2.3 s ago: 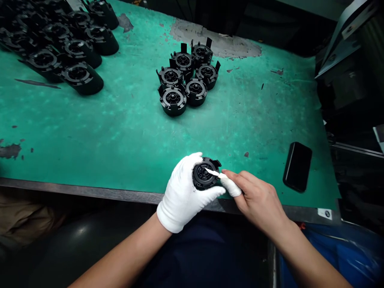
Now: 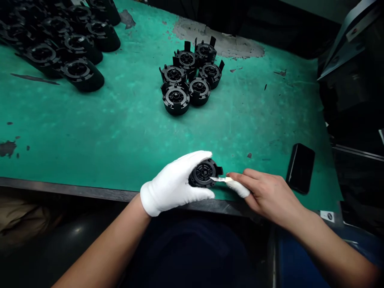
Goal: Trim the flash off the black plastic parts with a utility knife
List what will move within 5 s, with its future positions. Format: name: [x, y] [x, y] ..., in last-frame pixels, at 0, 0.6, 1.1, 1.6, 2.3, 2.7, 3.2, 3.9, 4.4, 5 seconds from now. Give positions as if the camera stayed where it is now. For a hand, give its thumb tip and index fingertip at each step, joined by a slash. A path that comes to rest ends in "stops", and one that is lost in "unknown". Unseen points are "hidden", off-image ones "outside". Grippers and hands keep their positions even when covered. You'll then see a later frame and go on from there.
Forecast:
utility knife: [223, 179] [227, 194] [224, 194] [221, 190] [239, 183] [219, 180] [218, 172] [216, 173] [219, 171] [213, 187]
round black plastic part: [204, 173] [209, 182] [210, 182] [209, 182] [201, 173] [198, 176] [200, 175] [203, 177] [203, 177] [197, 178]
left hand: [213, 196]/[212, 155] [225, 200]/[207, 164] [225, 201]/[209, 165] [226, 202]/[211, 168] [198, 179]/[194, 149] [206, 186]/[196, 152] [206, 184]/[198, 154] [210, 182]/[199, 157] [208, 183]/[199, 157] [206, 191]/[198, 153]
right hand: [242, 186]/[227, 176] [245, 207]/[229, 192] [240, 209]/[222, 193] [238, 208]/[220, 190] [259, 201]/[240, 187] [235, 188]/[221, 177] [236, 180]/[222, 168] [229, 182]/[219, 171] [231, 182]/[220, 171] [234, 200]/[213, 186]

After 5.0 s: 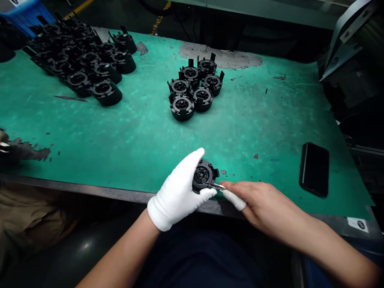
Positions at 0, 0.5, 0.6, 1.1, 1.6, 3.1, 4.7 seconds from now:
utility knife: [220, 187] [221, 188] [220, 187] [221, 187] [214, 208] [269, 214] [210, 174]
round black plastic part: [203, 176] [207, 177] [207, 177] [207, 178] [200, 180] [192, 189] [188, 177]
left hand: [213, 190]/[203, 152] [214, 197]/[213, 154] [214, 197]/[213, 154] [214, 198]/[215, 157] [214, 192]/[194, 161] [196, 202]/[191, 164] [201, 186]/[180, 157]
right hand: [243, 200]/[220, 186] [244, 200]/[220, 187] [243, 199]/[221, 186] [246, 199]/[220, 191] [218, 213]/[211, 223] [275, 203]/[262, 208] [226, 176]/[213, 172]

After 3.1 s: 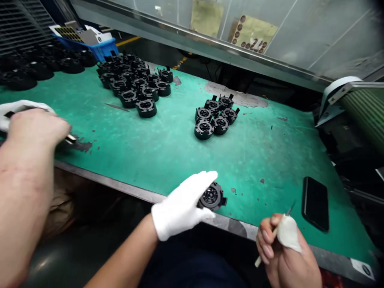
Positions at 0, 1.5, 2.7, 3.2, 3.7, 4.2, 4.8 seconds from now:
utility knife: [280, 227] [224, 188] [211, 230] [207, 223] [206, 217] [228, 235] [231, 228]
round black plastic part: [211, 196] [208, 185] [194, 216] [197, 215] [196, 218] [196, 218] [211, 239]
left hand: [212, 209]/[214, 174] [218, 195]/[203, 166] [201, 229]/[194, 202] [203, 235]/[196, 207] [197, 236]/[193, 210] [199, 235]/[194, 211] outside/[201, 201]
right hand: [284, 218]/[273, 223] [239, 192]/[227, 186] [219, 232]/[203, 232] [211, 227]/[196, 224] [212, 223]/[203, 239] [214, 232]/[215, 241] [222, 233]/[200, 221]

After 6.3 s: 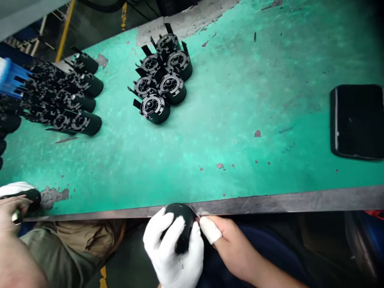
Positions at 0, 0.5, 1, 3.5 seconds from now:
left hand: [190, 222]/[184, 222] [189, 222]/[185, 223] [190, 223]/[186, 228] [194, 236]/[194, 243]
right hand: [203, 222]/[199, 239] [206, 222]/[208, 244] [205, 221]/[201, 239] [202, 224]/[199, 241]

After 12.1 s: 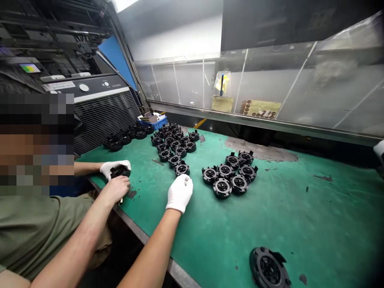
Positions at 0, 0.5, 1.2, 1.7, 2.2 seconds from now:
utility knife: hidden hidden outside outside [298, 280]
round black plastic part: [269, 269] [269, 269] [258, 265] [259, 269] [246, 240]
round black plastic part: [182, 170] [189, 155] [198, 163] stops
left hand: [190, 178]/[187, 176] [197, 161]/[198, 160] [265, 283]/[257, 238] outside/[266, 244] [249, 279]/[250, 232]

